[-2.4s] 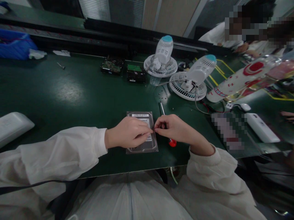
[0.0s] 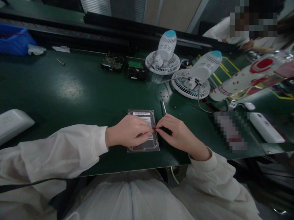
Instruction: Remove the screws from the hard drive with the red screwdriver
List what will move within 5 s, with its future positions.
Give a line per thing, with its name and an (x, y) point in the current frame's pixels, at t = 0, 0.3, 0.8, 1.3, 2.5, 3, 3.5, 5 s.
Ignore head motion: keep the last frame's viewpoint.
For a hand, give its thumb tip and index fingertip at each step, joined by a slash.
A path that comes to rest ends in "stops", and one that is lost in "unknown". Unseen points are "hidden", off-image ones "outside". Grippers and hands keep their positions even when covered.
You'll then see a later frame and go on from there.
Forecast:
red and black screwdriver: (165, 112) (165, 112) (169, 124) (174, 118) hidden hidden (190, 93) (192, 94)
left hand: (152, 133)/(149, 136) (151, 133)/(149, 136) (151, 135)/(153, 135) (151, 140)/(153, 137) (154, 151)/(158, 132) stops
right hand: (157, 129)/(156, 131) (156, 129)/(156, 132) (165, 126)/(171, 125) (170, 125)/(183, 119) unknown

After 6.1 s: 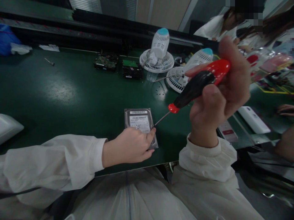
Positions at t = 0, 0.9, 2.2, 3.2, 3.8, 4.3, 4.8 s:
red and black screwdriver: (191, 92) (188, 91) (191, 91) (189, 92) (185, 89) (178, 92) (183, 93)
right hand: (206, 95)/(228, 43) (209, 89)/(225, 45) (208, 95)/(226, 48) (200, 92)/(226, 42) (196, 87)/(190, 50) (171, 85)/(167, 71) (182, 77)/(176, 72)

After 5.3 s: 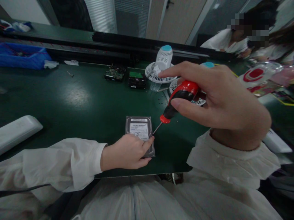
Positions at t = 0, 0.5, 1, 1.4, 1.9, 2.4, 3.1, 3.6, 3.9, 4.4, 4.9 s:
right hand: (169, 99)/(160, 78) (168, 99)/(166, 89) (177, 101)/(166, 81) (172, 106)/(165, 83) (169, 107)/(165, 90) (183, 98)/(161, 87) (179, 95)/(164, 92) (175, 95)/(159, 78) (170, 96)/(161, 78) (174, 101)/(162, 84) (172, 97)/(165, 87)

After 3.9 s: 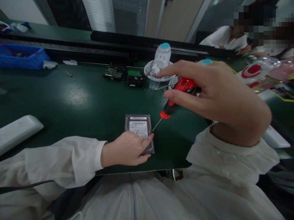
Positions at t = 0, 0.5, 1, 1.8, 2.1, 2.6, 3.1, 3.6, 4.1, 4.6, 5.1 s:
right hand: (167, 92)/(159, 75) (171, 97)/(159, 81) (169, 93)/(163, 84) (171, 96)/(163, 82) (169, 96)/(164, 84) (178, 98)/(166, 79) (171, 97)/(163, 85) (166, 91)/(164, 79) (171, 96)/(161, 78) (169, 98)/(157, 81) (167, 93)/(156, 68)

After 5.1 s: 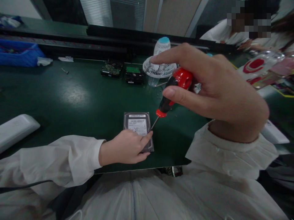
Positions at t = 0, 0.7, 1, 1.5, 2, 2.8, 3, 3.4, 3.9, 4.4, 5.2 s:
red and black screwdriver: (168, 101) (172, 101) (172, 100) (172, 103) (173, 101) (174, 102) (174, 102) (174, 101) (175, 101) (169, 103) (172, 103)
right hand: (165, 89)/(154, 62) (167, 85)/(170, 85) (171, 85)/(167, 89) (168, 92)/(165, 84) (175, 96)/(166, 82) (171, 99)/(160, 83) (172, 93)/(161, 77) (170, 98)/(163, 75) (176, 100)/(170, 83) (166, 93)/(169, 88) (168, 92)/(162, 79)

